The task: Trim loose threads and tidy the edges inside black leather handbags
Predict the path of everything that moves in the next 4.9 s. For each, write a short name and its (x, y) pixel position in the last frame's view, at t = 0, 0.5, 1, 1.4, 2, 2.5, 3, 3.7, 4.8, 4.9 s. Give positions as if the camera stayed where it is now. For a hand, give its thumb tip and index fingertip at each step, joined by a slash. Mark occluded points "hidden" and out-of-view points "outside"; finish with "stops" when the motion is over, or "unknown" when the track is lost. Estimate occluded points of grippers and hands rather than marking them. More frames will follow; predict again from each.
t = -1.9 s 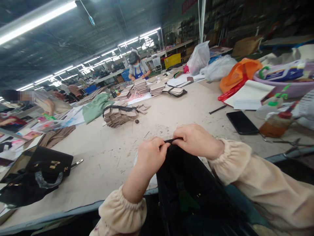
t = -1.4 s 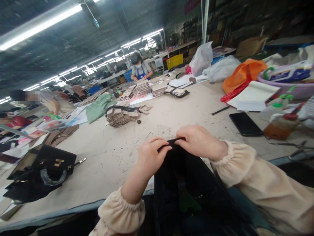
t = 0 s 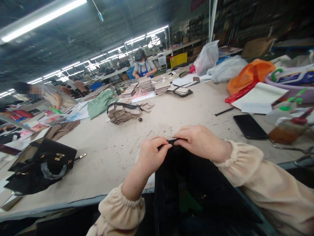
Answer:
open black leather handbag: (195, 195) (199, 196) (199, 196) (198, 195) (190, 185) (185, 180) (184, 177) (183, 174) (186, 173) (186, 173)
left hand: (169, 145)/(170, 146) (171, 149)/(171, 148) (167, 150)/(168, 142) (165, 149)/(166, 140) (164, 144)/(167, 144) (163, 144)/(166, 145) (163, 142)/(165, 147) (162, 141)/(165, 145) (164, 139)/(167, 144) (164, 139)/(167, 144)
right hand: (177, 141)/(173, 139) (178, 143)/(176, 145) (178, 144)/(175, 145) (176, 142)/(176, 145) (174, 139)/(174, 142) (171, 136)/(172, 138) (171, 135)/(173, 137) (172, 134)/(173, 138) (176, 136)/(169, 130) (176, 136)/(169, 130)

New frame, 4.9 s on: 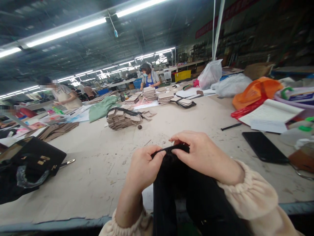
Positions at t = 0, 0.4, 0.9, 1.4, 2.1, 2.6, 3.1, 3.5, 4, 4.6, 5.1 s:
open black leather handbag: (189, 205) (188, 203) (188, 204) (185, 205) (183, 206) (183, 206) (183, 205) (183, 204) (182, 204) (184, 204) (181, 205)
left hand: (163, 152)/(166, 158) (162, 151)/(164, 158) (173, 154)/(173, 155) (171, 150)/(170, 156) (171, 151)/(169, 155) (168, 151)/(166, 148) (166, 152)/(170, 152) (167, 152)/(170, 152) (165, 150)/(165, 152) (168, 148)/(164, 142) (169, 155)/(167, 146)
right hand: (177, 149)/(169, 141) (183, 150)/(169, 138) (183, 148)/(171, 136) (181, 147)/(171, 137) (182, 146)/(171, 139) (181, 146)/(171, 139) (179, 146)/(171, 140) (178, 146)/(170, 142) (178, 146)/(170, 146) (179, 146)/(172, 148) (178, 147)/(171, 148)

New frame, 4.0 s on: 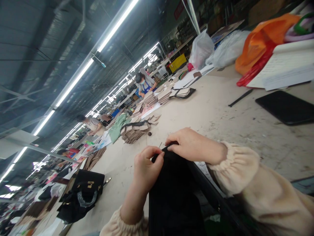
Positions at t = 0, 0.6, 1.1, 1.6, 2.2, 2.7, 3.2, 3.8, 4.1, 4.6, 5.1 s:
open black leather handbag: (186, 199) (188, 199) (186, 200) (191, 201) (194, 206) (205, 218) (214, 232) (221, 230) (213, 227) (203, 208) (202, 209)
left hand: (162, 153)/(163, 155) (164, 151)/(160, 146) (166, 157)/(165, 148) (165, 152)/(166, 158) (168, 152)/(170, 150) (169, 149)/(162, 156) (171, 150)/(165, 157) (177, 147)/(169, 155) (177, 148)/(167, 155) (175, 150)/(174, 146) (173, 145)/(173, 144)
right hand: (171, 147)/(166, 148) (172, 146)/(168, 150) (172, 147)/(168, 149) (173, 147)/(167, 147) (175, 139)/(187, 150) (196, 148)/(195, 149) (210, 164)/(213, 171) (208, 155)/(202, 162) (191, 145)/(184, 141) (184, 148)/(176, 147) (184, 148)/(175, 147)

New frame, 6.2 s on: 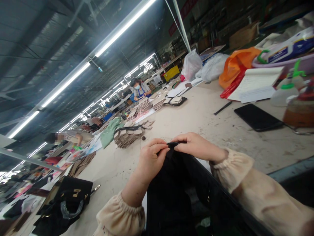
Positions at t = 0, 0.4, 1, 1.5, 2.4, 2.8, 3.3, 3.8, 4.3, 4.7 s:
open black leather handbag: (190, 199) (191, 199) (192, 198) (193, 200) (191, 200) (189, 203) (189, 204) (188, 205) (187, 208) (191, 205)
left hand: (167, 148)/(170, 148) (167, 148)/(168, 149) (169, 146)/(171, 146) (167, 146)/(168, 150) (168, 150)/(163, 156) (168, 153)/(161, 156) (165, 155)/(159, 160) (162, 153)/(160, 160) (165, 162)/(161, 161) (138, 153)/(150, 159)
right hand: (176, 148)/(168, 146) (177, 148)/(170, 150) (176, 148)/(171, 151) (175, 148)/(170, 150) (174, 149)/(170, 153) (173, 149)/(168, 152) (174, 149)/(169, 153) (174, 149)/(170, 153) (174, 150)/(169, 153) (176, 146)/(172, 150)

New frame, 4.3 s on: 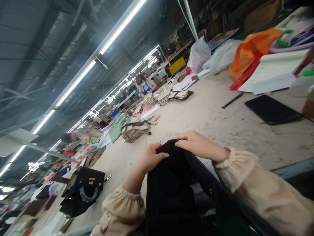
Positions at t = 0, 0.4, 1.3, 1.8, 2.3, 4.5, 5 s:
open black leather handbag: (190, 197) (194, 195) (189, 199) (190, 199) (191, 200) outside outside
left hand: (169, 155)/(165, 154) (143, 147)/(155, 152) (161, 154)/(158, 163) (158, 150)/(157, 158) (160, 150)/(156, 155) unknown
right hand: (178, 143)/(173, 147) (180, 140)/(176, 144) (177, 142)/(174, 147) (177, 141)/(175, 146) (177, 141)/(173, 144) (191, 203)/(174, 188) (208, 203)/(208, 197)

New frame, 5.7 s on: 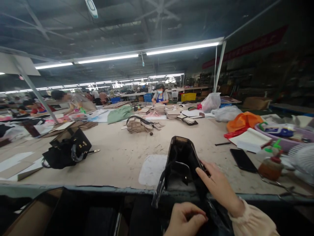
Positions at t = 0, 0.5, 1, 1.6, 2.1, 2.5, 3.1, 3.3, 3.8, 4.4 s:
open black leather handbag: (187, 187) (183, 171) (185, 163) (191, 163) (192, 162) (192, 162) (191, 163) (191, 162) (191, 163) (187, 163)
left hand: (198, 207)/(203, 212) (176, 164)/(169, 150) (174, 157)/(174, 153) (180, 157)/(181, 153) (180, 156)/(182, 153) (180, 156)/(183, 153) (181, 155)/(184, 153) (181, 155)/(184, 152) (182, 154)/(184, 155) (173, 155)/(174, 158)
right hand: (197, 168)/(197, 159) (190, 182)/(191, 161) (178, 155)/(175, 150) (182, 153)/(181, 155) (184, 152)/(182, 153) (184, 152)/(183, 155) (184, 151)/(185, 155) stops

